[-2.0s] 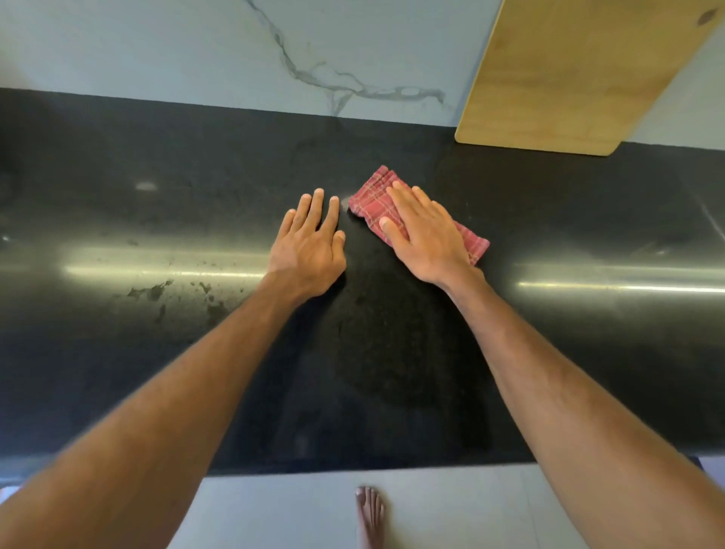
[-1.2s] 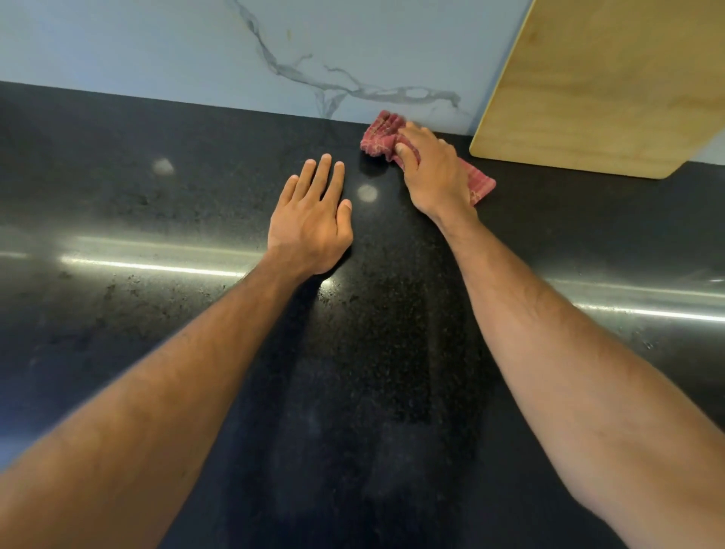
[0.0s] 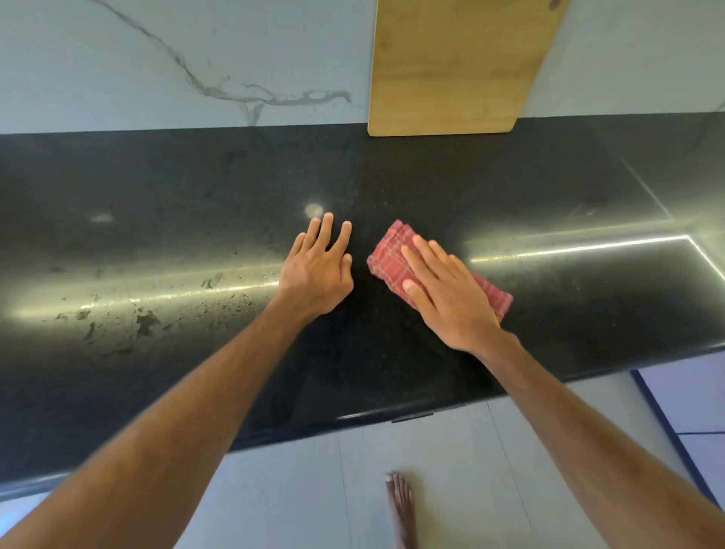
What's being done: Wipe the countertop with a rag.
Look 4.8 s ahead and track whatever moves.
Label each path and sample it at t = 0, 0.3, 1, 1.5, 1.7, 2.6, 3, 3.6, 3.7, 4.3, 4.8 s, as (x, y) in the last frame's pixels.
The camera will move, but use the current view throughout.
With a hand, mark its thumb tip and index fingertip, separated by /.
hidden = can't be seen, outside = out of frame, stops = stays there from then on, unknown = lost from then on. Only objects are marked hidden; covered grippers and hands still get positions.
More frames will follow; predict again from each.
red checked rag: (436, 275) (416, 194) (431, 166) (525, 165) (537, 174) (567, 246) (531, 333) (622, 308) (634, 293) (596, 201) (564, 154)
left hand: (347, 251)/(344, 217) (364, 202)/(355, 175) (371, 185)/(363, 154) (393, 194)/(391, 161) (399, 198)/(396, 165) (444, 262)/(453, 221) (468, 317)/(467, 283) (552, 303)/(542, 266) (561, 287)/(551, 252) (545, 208)/(533, 179) (533, 167)/(522, 140)
right hand: (410, 274)/(410, 240) (392, 194)/(394, 171) (414, 166)/(416, 145) (504, 157)/(511, 142) (514, 165)/(526, 149) (542, 249)/(548, 223) (500, 334)/(507, 296) (597, 306)/(606, 269) (607, 291)/(613, 255) (571, 199)/(570, 173) (543, 146)/(545, 128)

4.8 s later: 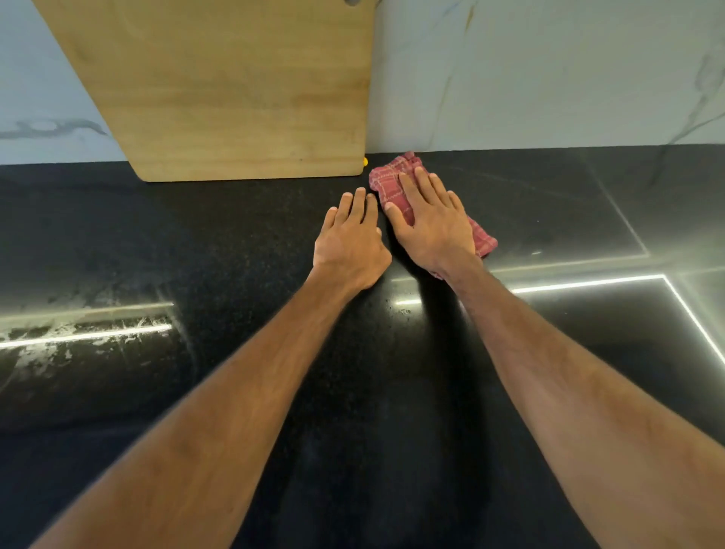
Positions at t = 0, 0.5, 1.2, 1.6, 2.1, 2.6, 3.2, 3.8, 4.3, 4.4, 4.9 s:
red checked rag: (428, 211) (426, 189) (555, 182) (574, 192) (557, 304) (657, 418) outside outside outside outside outside
left hand: (376, 230)/(367, 190) (383, 236)/(383, 184) (509, 213)/(500, 179) (513, 209)/(507, 179) (495, 234)/(497, 232) (588, 303)/(589, 300) outside outside (668, 256)/(676, 250) (675, 254)/(678, 245) (669, 224)/(676, 219)
right hand: (393, 201)/(408, 171) (395, 183)/(409, 158) (534, 174)/(542, 153) (544, 187)/(554, 164) (521, 315)/(518, 269) (614, 418)/(626, 362) outside outside (716, 335)/(712, 290) outside outside

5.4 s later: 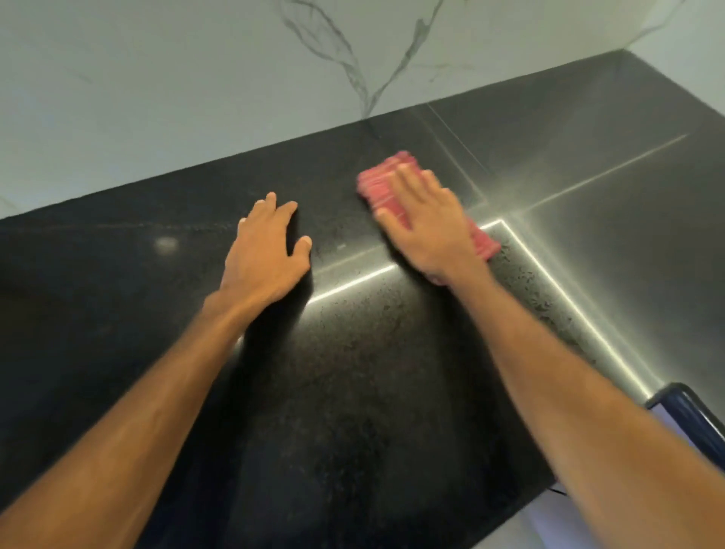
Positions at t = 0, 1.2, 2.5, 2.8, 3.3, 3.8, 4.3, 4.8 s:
red checked rag: (426, 215) (438, 150) outside outside hidden hidden hidden hidden
left hand: (303, 235)/(289, 201) (267, 197)/(256, 167) unknown
right hand: (392, 206)/(405, 171) (383, 132)/(406, 111) unknown

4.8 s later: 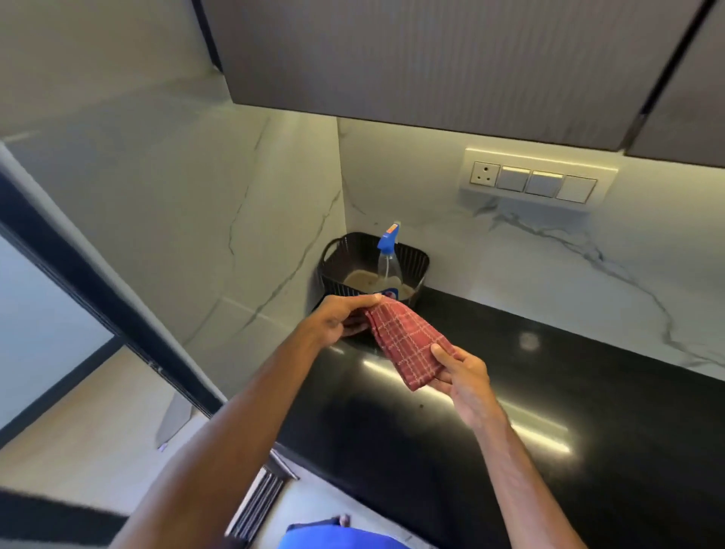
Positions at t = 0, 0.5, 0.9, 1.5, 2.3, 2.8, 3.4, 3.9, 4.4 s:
red checked rag: (408, 341) (376, 288) (379, 287) (365, 299) (363, 318) (366, 313) (350, 313) (350, 313) hidden
left hand: (378, 298)/(373, 301) (349, 259)/(353, 263) (347, 267)/(349, 262) (340, 282)/(343, 270) (325, 318)/(334, 304) (333, 326)/(338, 301) (442, 378)/(458, 373) outside outside
right hand: (433, 345)/(433, 343) (366, 279)/(369, 277) (363, 276)/(368, 272) (357, 288)/(361, 286) (351, 323)/(352, 320) (358, 328)/(366, 322) (473, 390)/(477, 380) outside outside

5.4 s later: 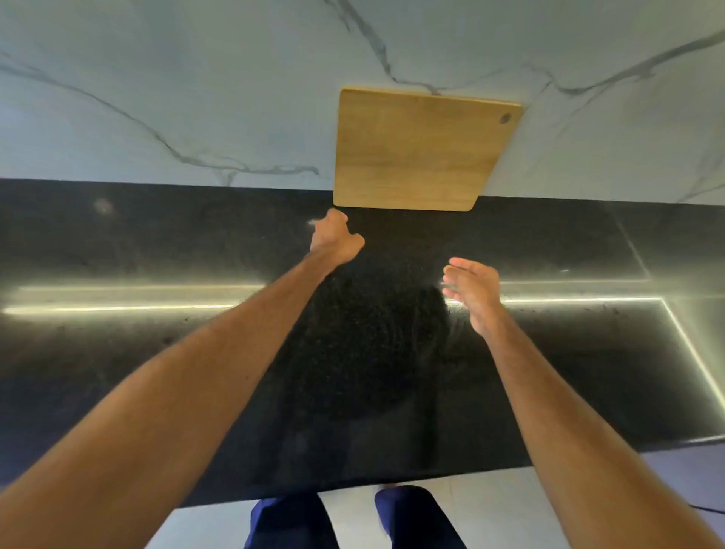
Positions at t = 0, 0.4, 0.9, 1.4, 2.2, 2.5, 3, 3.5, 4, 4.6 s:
wooden cutting board: (417, 152) (419, 148) (423, 165) (426, 281) (430, 316) stops
yellow-handled knife: hidden hidden hidden (449, 199) (449, 199) (449, 199) (446, 197) (515, 258) (527, 321) (531, 327)
left hand: (356, 237)/(341, 220) (354, 184)/(331, 170) (352, 189)/(343, 198) (361, 310)/(354, 306) (371, 337)/(358, 328) (408, 320)/(388, 278) (417, 299)/(401, 264) (416, 303)/(398, 271) (410, 305)/(404, 282) (412, 340)/(407, 310)
right hand: (447, 269)/(452, 260) (474, 187)/(482, 194) (488, 190)/(489, 205) (504, 298)/(499, 291) (510, 326)/(515, 320) (488, 287)/(496, 275) (446, 213)/(449, 192) (515, 266)/(513, 264) (526, 328)/(531, 322) (533, 332)/(530, 332)

